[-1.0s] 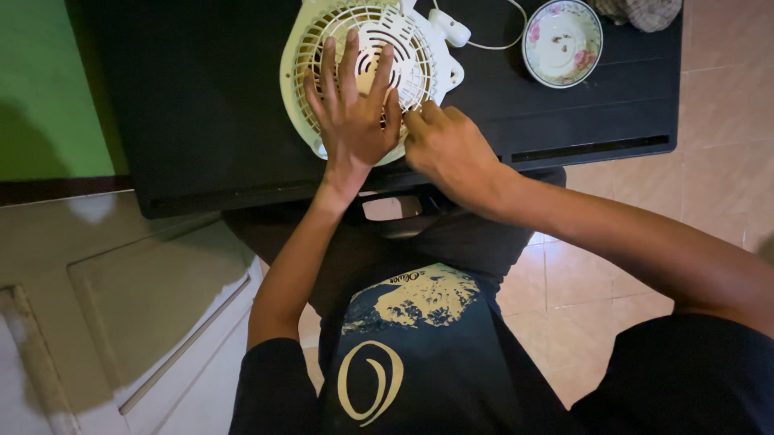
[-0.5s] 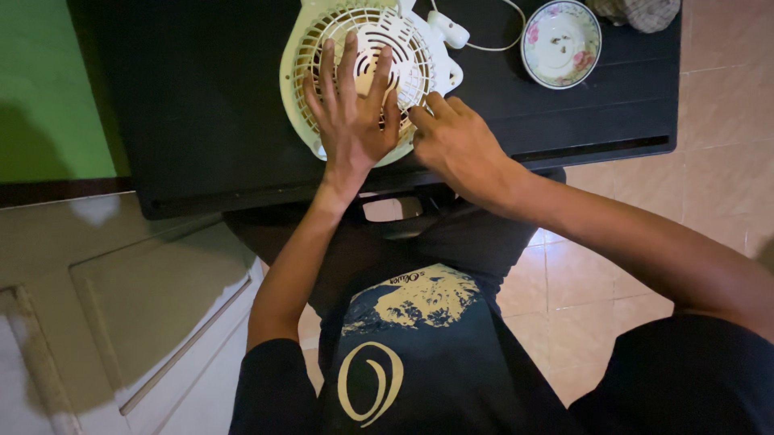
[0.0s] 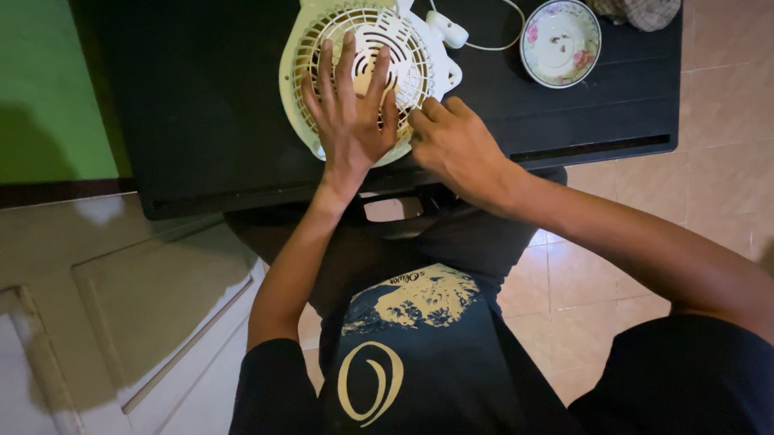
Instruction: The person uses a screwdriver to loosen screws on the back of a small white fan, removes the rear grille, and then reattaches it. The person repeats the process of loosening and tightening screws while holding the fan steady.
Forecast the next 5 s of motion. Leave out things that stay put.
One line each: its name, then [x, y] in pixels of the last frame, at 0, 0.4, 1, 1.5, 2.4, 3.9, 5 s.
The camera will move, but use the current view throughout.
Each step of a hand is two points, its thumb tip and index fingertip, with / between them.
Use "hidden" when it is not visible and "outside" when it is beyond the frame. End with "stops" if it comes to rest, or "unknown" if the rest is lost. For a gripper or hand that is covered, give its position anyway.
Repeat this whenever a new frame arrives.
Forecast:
small white, yellow and blue fan: [362, 73] [360, 75] [360, 76] [357, 75] [353, 71] [331, 44] [278, 23]
screwdriver with brown handle: hidden hidden hidden hidden [475, 106] [446, 73] [446, 73]
left hand: [388, 90]/[381, 49] [388, 90]/[380, 50] [387, 91]/[380, 51] [384, 88]/[374, 49] [354, 79]/[353, 43] [322, 127]/[287, 101] [313, 64]/[337, 26]
right hand: [428, 151]/[433, 148] [437, 152]/[442, 146] [439, 153]/[443, 147] [436, 157]/[438, 149] [478, 107]/[483, 86] [418, 97]/[399, 98] [337, 117]/[337, 43]

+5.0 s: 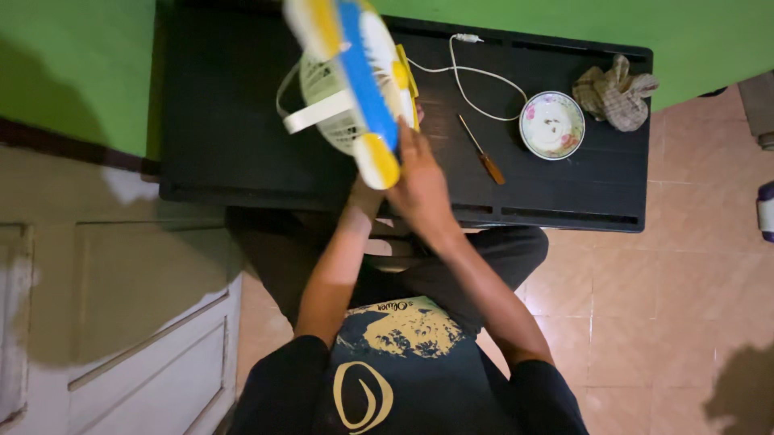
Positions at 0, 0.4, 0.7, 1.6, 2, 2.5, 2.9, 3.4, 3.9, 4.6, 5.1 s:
small white, yellow and blue fan: [353, 87] [324, 104] [320, 118] [387, 94] [391, 102] stops
screwdriver with brown handle: [481, 152] [481, 152] [481, 152] [481, 152] [497, 162] [517, 176] hidden hidden hidden [520, 167] [497, 143]
left hand: [369, 123]/[395, 98] [371, 133]/[403, 96] [369, 143]/[398, 114] [344, 150]/[350, 137] [359, 153]/[359, 147] [373, 163]/[363, 145] [374, 166]/[364, 147] [375, 165]/[363, 148] [377, 166]/[365, 148] [372, 169]/[363, 151] [362, 161]/[362, 151]
right hand: [386, 171]/[405, 114] [364, 177]/[360, 140] [362, 199]/[361, 153] [449, 135]/[436, 126] [476, 170]/[493, 157] [538, 186]/[531, 175] [437, 174]/[417, 156] [419, 188]/[410, 182] [410, 177]/[402, 151] [532, 169]/[527, 161] [470, 170]/[474, 158]

